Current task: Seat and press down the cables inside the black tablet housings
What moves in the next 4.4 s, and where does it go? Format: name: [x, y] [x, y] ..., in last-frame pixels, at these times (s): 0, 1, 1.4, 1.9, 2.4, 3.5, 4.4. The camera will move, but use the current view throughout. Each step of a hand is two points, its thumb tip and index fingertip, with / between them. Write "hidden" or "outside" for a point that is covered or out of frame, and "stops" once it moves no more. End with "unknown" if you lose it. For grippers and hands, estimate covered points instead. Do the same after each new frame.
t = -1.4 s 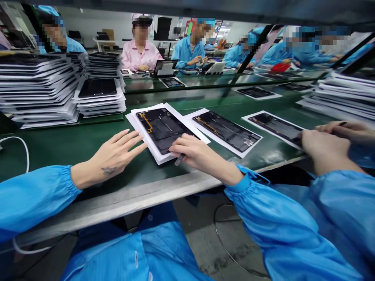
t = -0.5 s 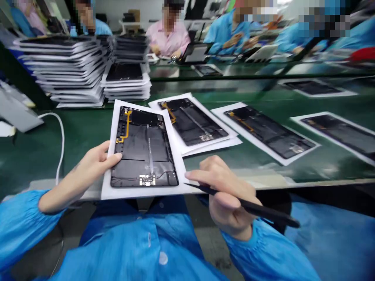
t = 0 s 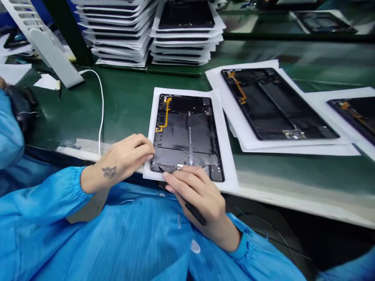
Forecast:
black tweezers: [185, 199] [166, 184] [166, 183] [159, 189] [158, 191] hidden hidden
left hand: [150, 154]/[154, 155] [150, 158]/[155, 157] [154, 156]/[156, 159] [147, 162]/[152, 162] [140, 168]/[151, 159] [153, 167]/[160, 147] [146, 165]/[152, 143]
right hand: [169, 184]/[159, 176] [166, 164]/[158, 169] [166, 163]/[156, 162] [161, 170]/[153, 162] [158, 172]/[152, 162] [163, 167]/[155, 161] [173, 161]/[161, 146]

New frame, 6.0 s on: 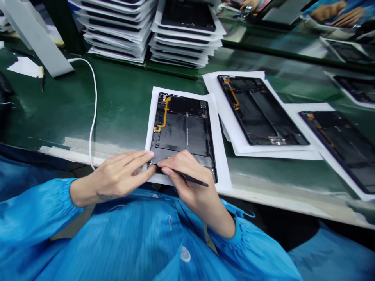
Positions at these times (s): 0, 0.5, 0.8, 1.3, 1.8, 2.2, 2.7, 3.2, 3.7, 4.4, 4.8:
black tablet housing on white sheet: [183, 134] [183, 134] [183, 134] [183, 134] [183, 134] [179, 133] [187, 64] [190, 34] [194, 5] stops
black tablet housing on white sheet: [260, 111] [260, 111] [260, 111] [260, 111] [260, 111] [260, 111] [260, 111] [260, 111] [252, 109] [261, 99] [180, 131]
black tweezers: [185, 176] [189, 173] [184, 175] [213, 185] [217, 201] [172, 186] [173, 171] [178, 176] [276, 153] [286, 134] outside
left hand: [143, 172]/[155, 168] [144, 170]/[154, 163] [137, 167]/[153, 163] [150, 166]/[161, 164] [153, 181]/[158, 174] [138, 140]/[139, 143] [175, 13]/[168, 21] unknown
right hand: [163, 167]/[157, 169] [167, 166]/[159, 168] [162, 168]/[157, 171] [186, 173]/[179, 172] [194, 181]/[181, 177] [181, 170]/[168, 177] [174, 160]/[163, 161] [180, 164]/[173, 171] [289, 145]/[264, 141] [293, 128]/[268, 129] [365, 263]/[267, 201]

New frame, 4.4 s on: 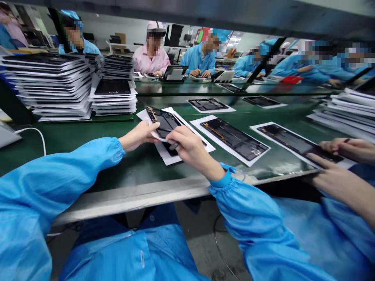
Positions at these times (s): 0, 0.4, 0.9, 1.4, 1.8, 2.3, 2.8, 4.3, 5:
black tablet housing on white sheet: [170, 127] [129, 161] [132, 166] stops
black tweezers: [175, 146] [196, 203] [127, 215] [136, 211] [106, 216] [109, 212] [107, 220] hidden hidden
left hand: [166, 121]/[163, 133] [112, 165]/[112, 162] [96, 190]/[100, 190] [104, 189]/[103, 194] [97, 202]/[105, 201] [99, 197]/[102, 196] [96, 200]/[100, 200] [102, 206]/[107, 183] [102, 205]/[107, 185]
right hand: [176, 142]/[166, 146] [180, 202]/[158, 190] [115, 207]/[106, 204] [120, 201]/[110, 197] [114, 196]/[105, 203] [112, 195]/[105, 205] [110, 203]/[103, 199] [114, 197]/[101, 194] [105, 203]/[110, 204]

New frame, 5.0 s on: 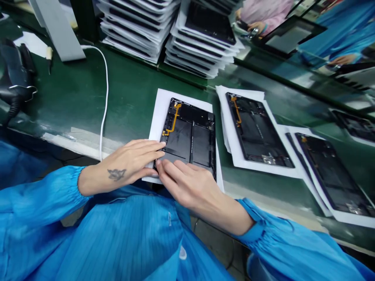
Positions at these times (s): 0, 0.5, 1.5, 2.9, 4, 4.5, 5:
black tablet housing on white sheet: [189, 140] [189, 140] [189, 140] [189, 140] [189, 140] [188, 133] [184, 139]
black tweezers: hidden hidden [210, 222] [207, 189] [187, 197] [175, 182] [262, 224]
left hand: [158, 172]/[165, 153] [149, 170]/[160, 150] [153, 175]/[166, 168] [149, 172]/[161, 167] [155, 178]/[159, 179] [164, 114]/[161, 135] [169, 149]/[170, 138]
right hand: [164, 173]/[163, 174] [178, 169]/[170, 156] [185, 191]/[186, 180] [182, 177]/[177, 177] [180, 185]/[175, 180] [186, 167]/[173, 172] [241, 210]/[204, 182]

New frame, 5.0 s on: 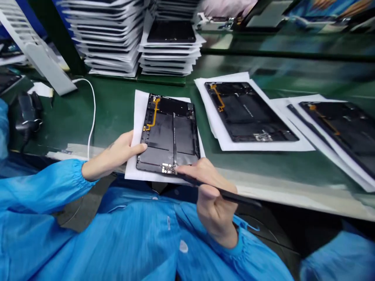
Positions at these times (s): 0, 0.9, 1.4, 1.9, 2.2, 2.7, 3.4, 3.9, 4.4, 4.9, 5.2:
black tablet housing on white sheet: [169, 136] [170, 133] [193, 52] [171, 18] [173, 28] stops
black tablet housing on white sheet: [247, 112] [247, 112] [247, 112] [247, 112] [247, 112] [243, 113] [244, 99] [173, 137] [179, 138] stops
black tweezers: [220, 192] [212, 186] [227, 166] [227, 163] [287, 138] [245, 147] [268, 129] [352, 220] [179, 195] [201, 204] [154, 183]
left hand: [149, 146]/[153, 137] [149, 139]/[155, 135] outside outside [182, 51]/[210, 31] [177, 129]/[198, 128] [241, 97]/[227, 115] [167, 134]/[161, 131] [146, 159]/[151, 160] [151, 160]/[152, 164] [153, 159]/[147, 165]
right hand: [197, 182]/[174, 167] [190, 172]/[175, 165] [212, 153]/[193, 153] [211, 157]/[202, 142] [280, 142]/[261, 128] [262, 143]/[244, 147] [267, 128]/[253, 131] [326, 202]/[257, 176] [164, 181]/[153, 174] [178, 177]/[163, 168] [159, 164]/[153, 169]

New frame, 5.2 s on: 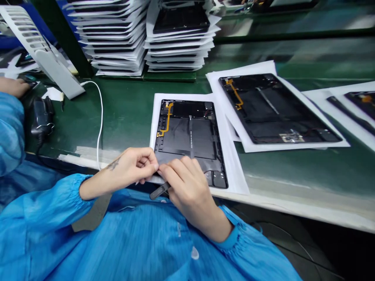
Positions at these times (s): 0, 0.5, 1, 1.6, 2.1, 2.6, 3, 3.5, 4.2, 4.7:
black tweezers: [161, 190] [169, 180] [164, 196] [162, 197] hidden hidden hidden hidden hidden hidden
left hand: [160, 164]/[154, 171] [156, 164]/[159, 164] [149, 167]/[153, 167] [143, 177]/[156, 166] [143, 167]/[153, 155] [152, 172]/[159, 155] stops
right hand: [166, 170]/[160, 175] [166, 167]/[159, 172] [167, 176]/[156, 168] [158, 182]/[155, 170] [176, 171]/[157, 157] [168, 170]/[156, 166] [163, 172]/[160, 172] [161, 173]/[159, 175] [165, 170]/[156, 165] [157, 175]/[161, 179]

